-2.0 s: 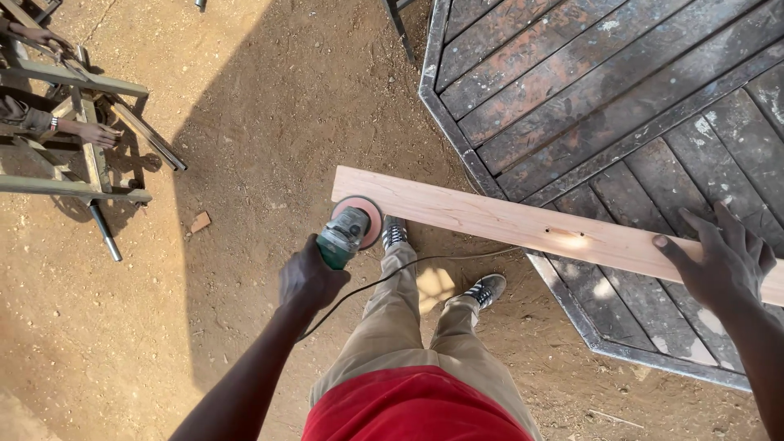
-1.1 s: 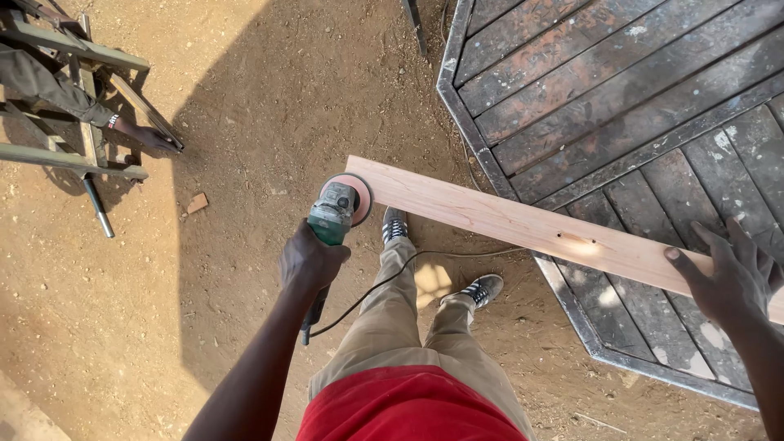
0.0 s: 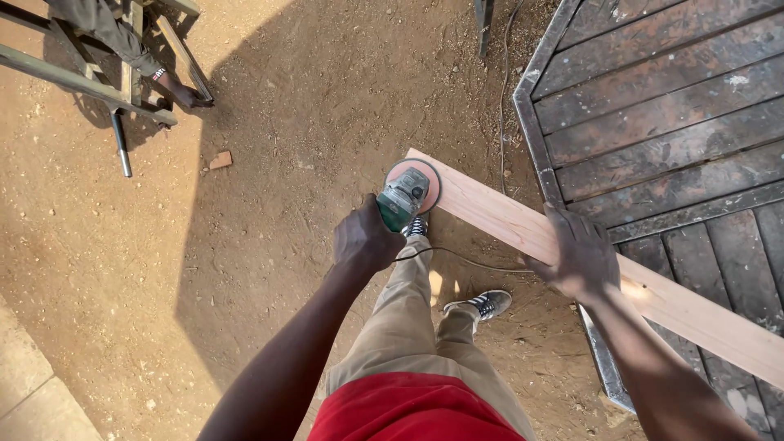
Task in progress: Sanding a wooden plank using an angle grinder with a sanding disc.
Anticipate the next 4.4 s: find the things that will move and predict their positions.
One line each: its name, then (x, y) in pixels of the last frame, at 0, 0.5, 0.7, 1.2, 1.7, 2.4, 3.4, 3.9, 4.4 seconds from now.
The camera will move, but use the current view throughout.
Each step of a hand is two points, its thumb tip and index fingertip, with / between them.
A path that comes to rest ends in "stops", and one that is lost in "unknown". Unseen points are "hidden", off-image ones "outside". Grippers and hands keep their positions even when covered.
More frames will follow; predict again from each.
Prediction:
green angle grinder with sanding disc: (399, 202) (392, 182) (394, 200) (413, 200) (420, 210) (418, 217) (520, 261) (471, 220) (655, 317)
long pale wooden plank: (619, 278) (620, 276) (622, 279) (625, 278) (625, 281) (627, 281) (682, 312) (710, 326) (729, 336)
left hand: (391, 238)/(377, 217) (379, 220)/(369, 197) (383, 236)/(371, 212) (401, 240)/(387, 214) (403, 247)/(395, 220) (402, 252)/(395, 227) (498, 283)/(491, 259) (456, 256)/(449, 228) (624, 340)/(615, 310)
right hand: (524, 264)/(550, 211) (530, 263)/(549, 215) (527, 261)/(549, 212) (529, 261)/(549, 211) (530, 262)/(551, 214) (778, 325)/outside (779, 348)/outside (780, 348)/outside outside

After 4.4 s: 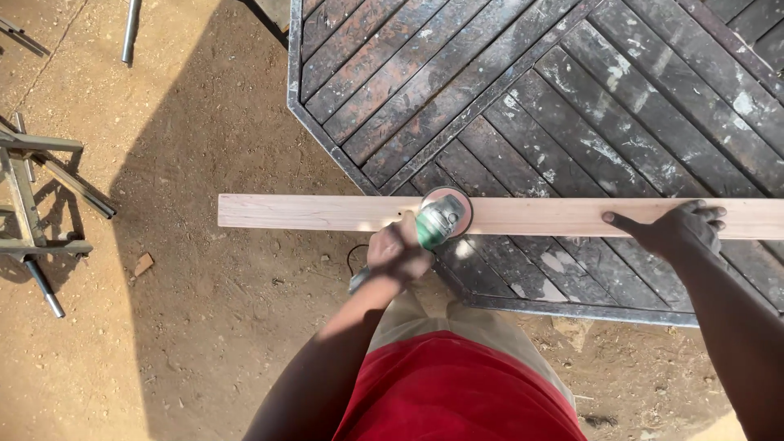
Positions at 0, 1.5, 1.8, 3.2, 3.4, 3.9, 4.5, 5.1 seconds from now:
green angle grinder with sanding disc: (436, 223) (317, 257) (333, 254) (390, 243) (364, 243) (516, 234) (495, 242) (405, 246)
long pale wooden plank: (527, 217) (518, 221) (519, 219) (537, 219) (537, 221) (559, 220) (562, 220) (554, 219)
left hand: (421, 250)/(410, 231) (322, 291)/(304, 271) (337, 290)/(321, 272) (392, 268)/(376, 250) (376, 278)/(364, 260) (498, 268)/(485, 243) (493, 276)/(463, 243) (406, 283)/(390, 264)
right hand: (603, 222)/(706, 200) (598, 222)/(668, 232) (602, 222)/(664, 235) (601, 216)/(662, 240) (602, 217)/(661, 247) (609, 217)/(679, 224) (619, 220)/(698, 205) (640, 223)/(690, 221)

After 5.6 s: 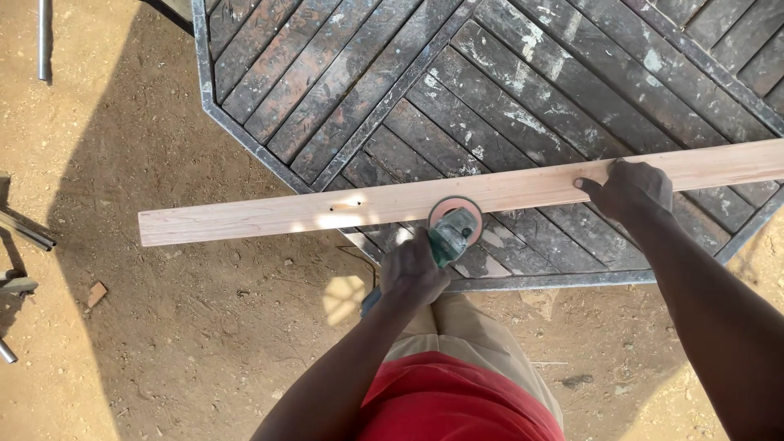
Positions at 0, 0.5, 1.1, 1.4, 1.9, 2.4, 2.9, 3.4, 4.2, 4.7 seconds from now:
green angle grinder with sanding disc: (450, 236) (368, 240) (439, 237) (418, 226) (476, 214) (519, 192) (465, 227) (583, 214) (576, 220) (455, 229)
long pale wooden plank: (484, 192) (485, 191) (524, 188) (527, 183) (534, 186) (547, 183) (536, 186) (520, 187) stops
left hand: (434, 271)/(421, 242) (368, 278)/(353, 255) (450, 269)/(428, 258) (434, 265)/(411, 253) (483, 251)/(460, 235) (526, 229)/(496, 212) (479, 262)/(455, 248) (576, 254)/(548, 221) (570, 253)/(542, 225) (480, 263)/(448, 251)
right hand: (573, 177)/(613, 186) (610, 171)/(631, 157) (666, 174)/(694, 140) (669, 173)/(689, 142) (669, 174)/(687, 140) (670, 173)/(688, 141) (671, 173)/(688, 142) (678, 164)/(685, 141) (689, 158)/(688, 139) (721, 157)/(739, 127)

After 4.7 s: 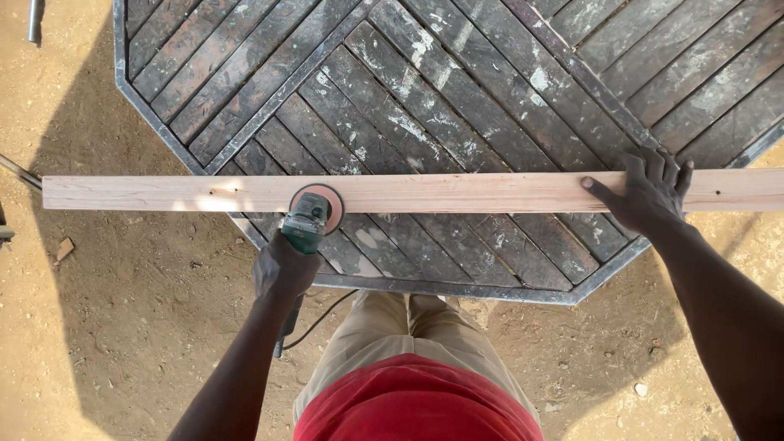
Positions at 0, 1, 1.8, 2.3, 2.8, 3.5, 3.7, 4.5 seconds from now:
green angle grinder with sanding disc: (304, 224) (305, 210) (328, 218) (510, 215) (386, 226) (461, 215) (396, 216) (442, 213)
long pale wooden plank: (407, 194) (418, 193) (417, 194) (425, 197) (442, 194) (418, 196) (437, 196) (466, 190)
left hand: (320, 259)/(298, 244) (323, 246)/(306, 235) (331, 258)/(317, 239) (496, 250)/(476, 215) (393, 266)/(374, 248) (463, 248)/(439, 225) (392, 252)/(380, 230) (451, 255)/(432, 234)
right hand: (585, 184)/(616, 157) (592, 179)/(612, 158) (608, 173)/(612, 157) (652, 159)/(637, 143) (689, 195)/(753, 160) (699, 210)/(739, 162) (699, 209)/(736, 163) (698, 215)/(726, 172)

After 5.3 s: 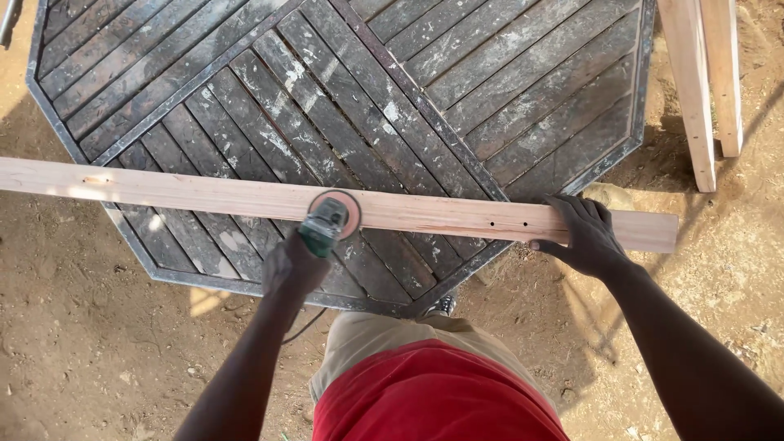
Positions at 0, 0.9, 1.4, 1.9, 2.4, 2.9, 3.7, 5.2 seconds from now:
green angle grinder with sanding disc: (321, 229) (261, 239) (388, 250) (211, 239) (320, 230) (338, 221) (349, 229) (365, 251)
long pale wooden plank: (296, 202) (311, 206) (314, 205) (313, 207) (299, 205) (298, 205) (302, 208) (310, 207)
left hand: (322, 268)/(312, 249) (267, 277)/(256, 262) (375, 284)/(367, 258) (233, 272)/(209, 264) (317, 264)/(310, 245) (339, 256)/(323, 237) (351, 260)/(336, 245) (368, 288)/(355, 269)
right hand: (530, 248)/(543, 197) (527, 249)/(540, 201) (527, 252)/(541, 202) (527, 252)/(544, 204) (527, 252)/(544, 204) (527, 251)/(539, 201) (578, 259)/(598, 211) (591, 256)/(604, 203)

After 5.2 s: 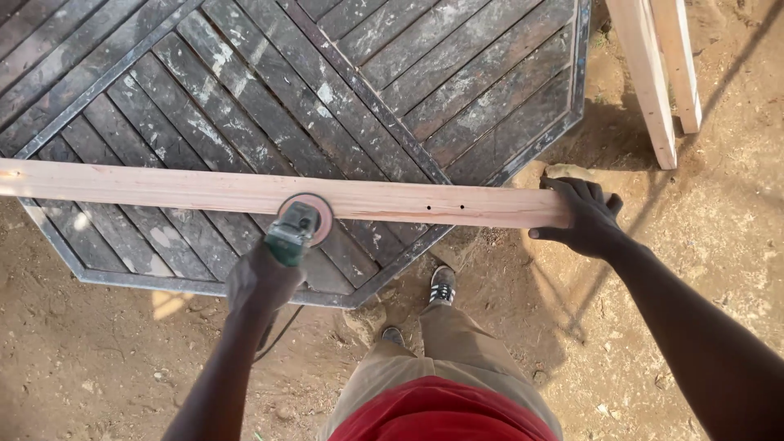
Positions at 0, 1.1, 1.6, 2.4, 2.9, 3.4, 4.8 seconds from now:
green angle grinder with sanding disc: (290, 235) (300, 211) (411, 210) (435, 216) (483, 219) (395, 236) (507, 246)
long pale wooden plank: (239, 192) (239, 190) (259, 190) (279, 191) (279, 188) (293, 189) (300, 191)
left hand: (293, 273)/(282, 255) (306, 258)/(295, 240) (407, 250)/(393, 232) (440, 259)/(419, 241) (478, 252)/(460, 235) (405, 277)/(383, 257) (497, 282)/(480, 254)
right hand: (531, 232)/(544, 177) (550, 230)/(592, 172) (552, 229)/(592, 172) (580, 237)/(589, 184) (590, 238)/(596, 188) (592, 236)/(595, 186) (597, 238)/(608, 190)

